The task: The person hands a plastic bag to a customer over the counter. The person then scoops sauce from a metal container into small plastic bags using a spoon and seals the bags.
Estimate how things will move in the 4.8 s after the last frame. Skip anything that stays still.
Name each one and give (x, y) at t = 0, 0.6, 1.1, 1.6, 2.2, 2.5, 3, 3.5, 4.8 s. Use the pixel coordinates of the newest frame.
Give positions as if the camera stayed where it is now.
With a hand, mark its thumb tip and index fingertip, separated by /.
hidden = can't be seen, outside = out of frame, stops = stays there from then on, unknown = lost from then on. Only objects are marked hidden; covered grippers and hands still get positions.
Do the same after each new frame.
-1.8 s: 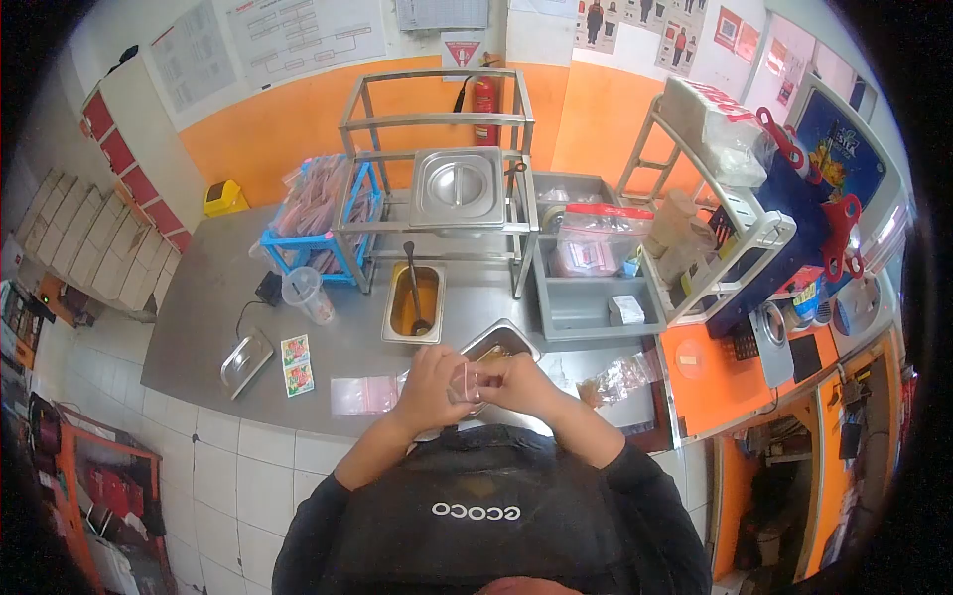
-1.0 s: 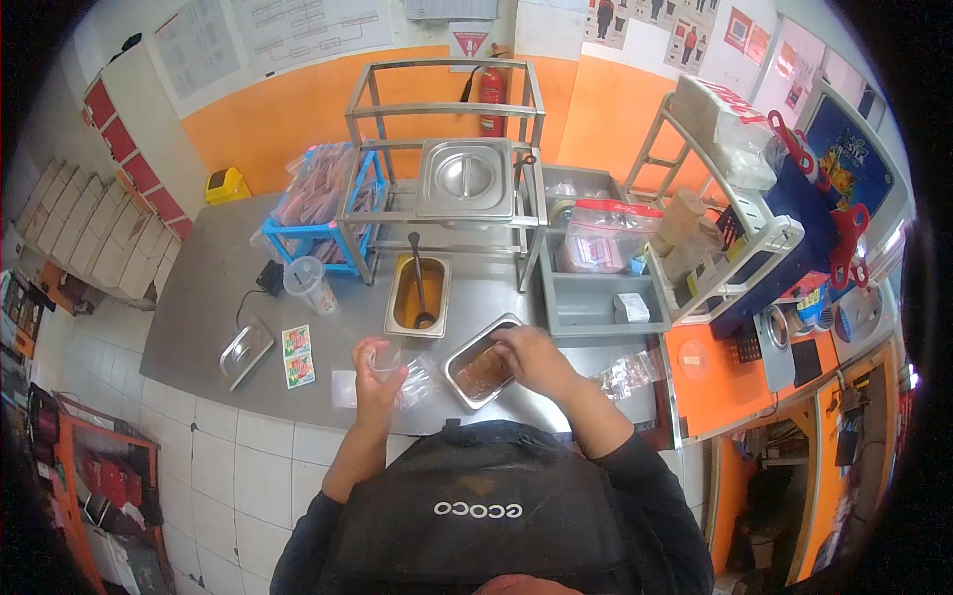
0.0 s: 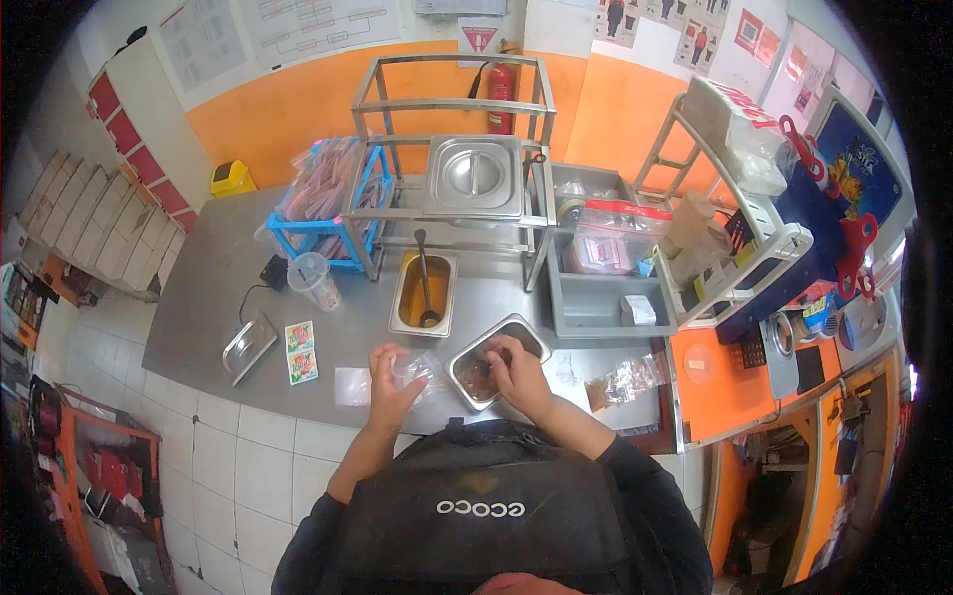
black long-handled spoon: (497, 367) (495, 377) (513, 360) (529, 363) (576, 326) (565, 320) (517, 350) (530, 350) hidden
small clear zip bag: (405, 369) (407, 370) (407, 370) (408, 366) (476, 361) (490, 351) (488, 354) (487, 356) (483, 376)
left hand: (425, 382)/(405, 354) (428, 383)/(407, 355) (428, 382)/(407, 349) (426, 383)/(407, 346) (484, 372)/(469, 328) (500, 371)/(483, 330) (498, 368)/(479, 326) (493, 366)/(476, 327) (489, 378)/(489, 373)
right hand: (494, 356)/(496, 342) (495, 371)/(497, 353) (549, 343)/(554, 335) (572, 355)/(575, 349) (634, 304)/(636, 289) (612, 282)/(617, 260) (533, 347)/(537, 314) (556, 362)/(560, 342) (497, 381)/(495, 375)

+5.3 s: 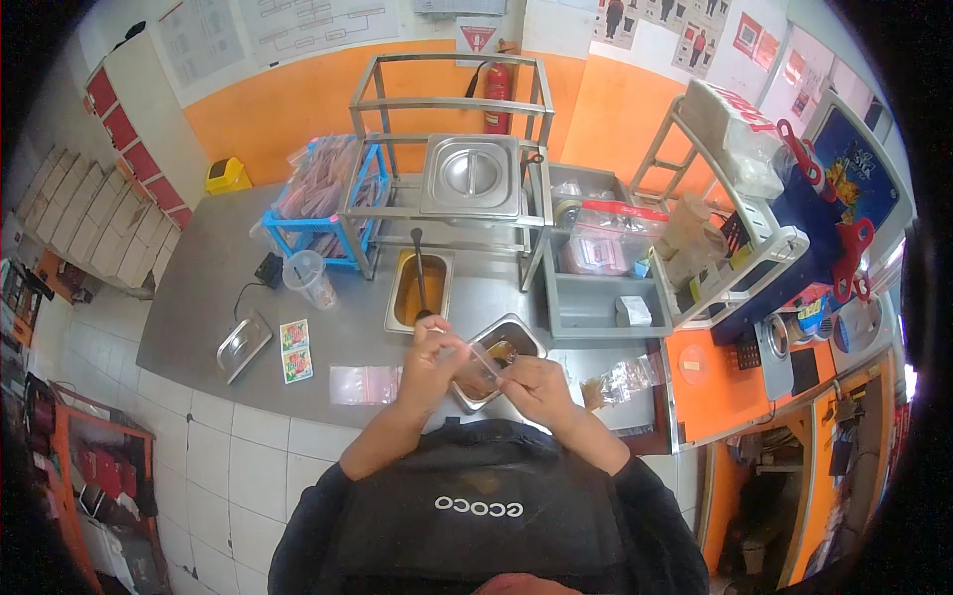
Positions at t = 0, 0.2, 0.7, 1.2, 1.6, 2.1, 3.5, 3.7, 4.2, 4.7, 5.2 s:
black long-handled spoon: (496, 367) (496, 367) (496, 367) (496, 367) (496, 367) (496, 367) (496, 367) (496, 367) (484, 372) (475, 376) (468, 379)
small clear zip bag: (481, 367) (532, 371) (595, 390) stops
small clear zip bag: hidden hidden hidden hidden (416, 370) (416, 370) (470, 392) (469, 393) (474, 380) (473, 386) (403, 356)
left hand: (461, 350)/(458, 345) (408, 336)/(405, 331) (422, 372)/(413, 355) (417, 365)/(413, 355) (431, 373)/(419, 356) (430, 372)/(420, 355) (471, 399)/(465, 394) (469, 402)/(469, 397) (483, 389)/(468, 353) (481, 391)/(470, 357) (421, 367)/(402, 336)
right hand: (506, 382)/(504, 383) (556, 378)/(553, 380) (610, 396)/(611, 397) (611, 379)/(615, 379) (606, 378)/(609, 379) (601, 379)/(604, 378) (473, 406)/(484, 404) (475, 400)/(486, 403) (492, 375)/(497, 381) (472, 392)/(472, 377) (449, 392)/(441, 374)

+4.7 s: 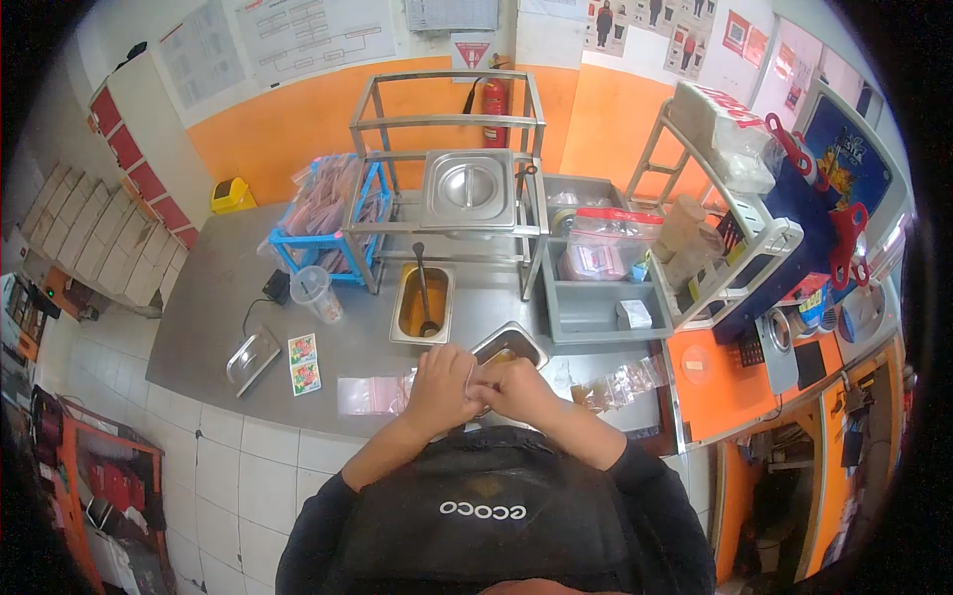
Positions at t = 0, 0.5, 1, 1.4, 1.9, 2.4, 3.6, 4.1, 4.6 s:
black long-handled spoon: (472, 378) (469, 382) (493, 358) (500, 368) (524, 357) (549, 360) (511, 362) (498, 365) (509, 355)
small clear zip bag: (475, 390) (406, 362) (390, 373) (396, 373) (398, 376) (420, 377) (431, 375) (415, 376) (417, 374)
left hand: (482, 395)/(471, 362) (424, 372)/(405, 343) (408, 382)/(385, 352) (413, 383)/(392, 352) (417, 385)/(393, 356) (433, 394)/(411, 353) (449, 393)/(433, 351) (434, 390)/(412, 352) (433, 388)/(411, 350)
right hand: (474, 395)/(474, 381) (453, 398)/(445, 381) (501, 364)/(497, 355) (512, 361)/(511, 351) (558, 345)/(563, 336) (586, 354)/(592, 348) (540, 347)/(546, 336) (512, 359)/(515, 346) (543, 346)/(549, 337)

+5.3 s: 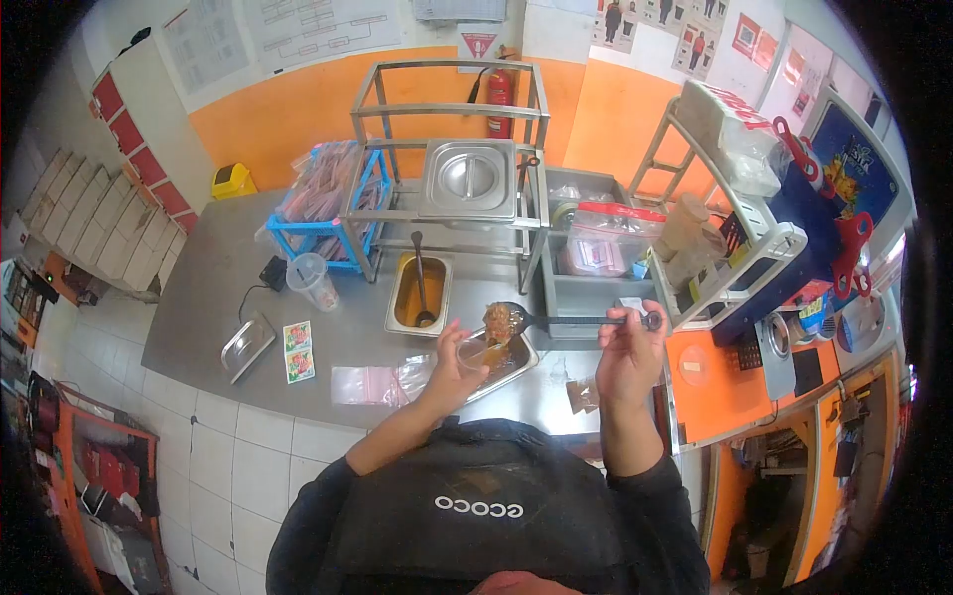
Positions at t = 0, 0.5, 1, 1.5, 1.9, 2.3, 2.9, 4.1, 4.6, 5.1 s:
black long-handled spoon: (573, 320) (556, 335) (536, 356) (502, 379) (500, 380) (526, 359) hidden (452, 364) stops
small clear zip bag: (479, 353) (480, 347) (479, 350) (475, 352) (469, 353) (456, 353) (477, 366) (582, 395) (581, 390) (593, 391)
small clear zip bag: hidden hidden hidden hidden hidden hidden hidden hidden (398, 385) (415, 396)
left hand: (485, 370)/(466, 333) (490, 363)/(467, 325) (489, 360)/(470, 329) (489, 361)/(467, 323) (488, 358)/(463, 316) (473, 358)/(451, 329) (463, 350)/(460, 345) (402, 370)/(390, 364) (402, 377)/(398, 376) (392, 396)/(398, 390)
right hand: (636, 314)/(643, 302) (606, 335)/(619, 315) (567, 374)/(576, 360) (513, 426)/(517, 420) (514, 425)/(516, 420) (531, 370)/(530, 355) (498, 368)/(500, 363) (591, 399)/(593, 397) (592, 378)/(597, 369) (447, 406)/(450, 389)

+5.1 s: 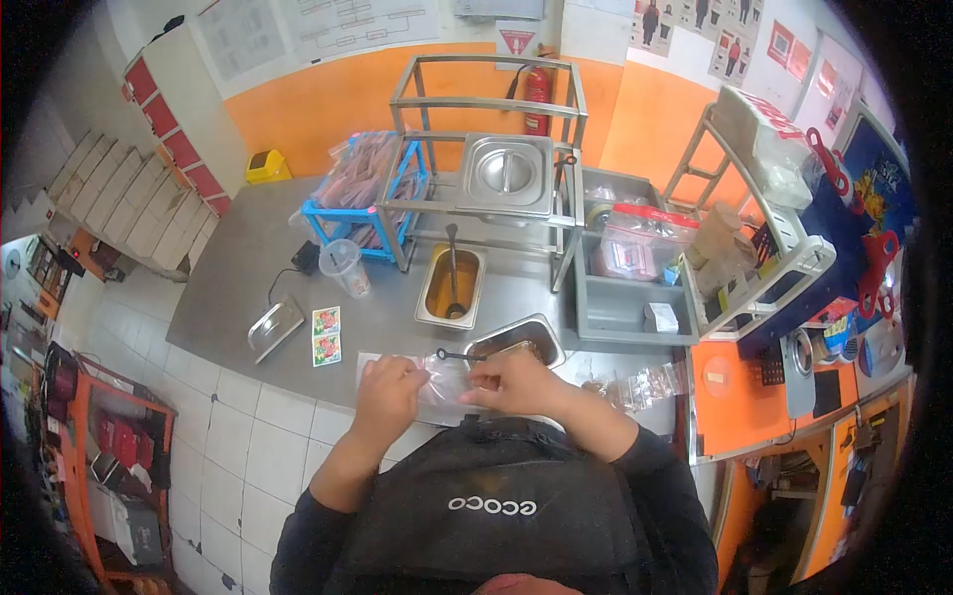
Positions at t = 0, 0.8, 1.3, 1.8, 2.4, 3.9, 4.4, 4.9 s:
black long-handled spoon: (471, 357) (471, 357) hidden hidden (489, 353) hidden hidden (526, 367)
small clear zip bag: (441, 385) (486, 401) (487, 368) (482, 377) (405, 360) (456, 368) (445, 362) (451, 367)
left hand: (418, 384)/(424, 378) (480, 405)/(478, 405) (491, 384)/(480, 351) (485, 378)/(476, 351) (419, 355)/(414, 346) (475, 371)/(474, 358) (464, 367)/(460, 355) (473, 372)/(470, 357)
right hand: (472, 397)/(476, 381) (491, 407)/(497, 405) (502, 374)/(512, 374) (482, 381)/(481, 369) (467, 364)/(464, 348) (510, 394)/(503, 386) (522, 387)/(517, 376) (542, 357)/(545, 350)

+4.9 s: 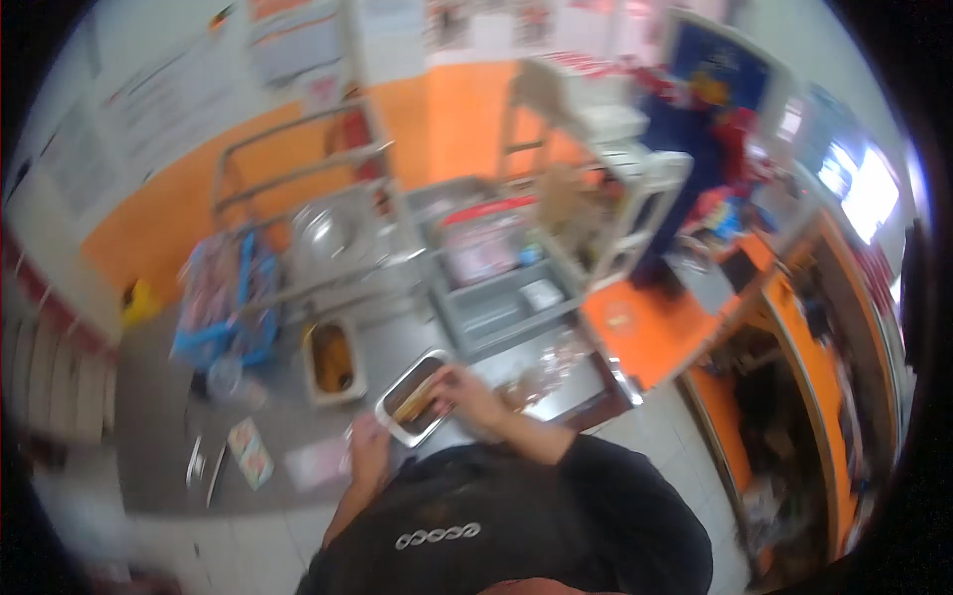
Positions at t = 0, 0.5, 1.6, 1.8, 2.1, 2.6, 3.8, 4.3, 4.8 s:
black long-handled spoon: (427, 405) (455, 396) (431, 386) (437, 387) (445, 385) (462, 373) (432, 378) (412, 419) (408, 414)
small clear zip bag: (365, 434) (370, 429) (370, 427) (368, 427) (365, 427) (357, 421) (390, 388) (385, 394) (385, 395)
left hand: (386, 430)/(376, 417) (389, 427)/(378, 418) (388, 426)/(377, 417) (387, 426)/(377, 417) (383, 428)/(372, 418) (382, 423)/(356, 405) (409, 387)/(369, 364) (411, 388)/(369, 367) (409, 390)/(370, 374)
right hand: (435, 392)/(435, 384) (474, 375)/(475, 363) (456, 368)/(457, 356) (469, 366)/(471, 356) (480, 367)/(483, 360) (500, 355)/(502, 345) (481, 377)/(484, 357) (459, 454)/(453, 449) (461, 436)/(457, 434)

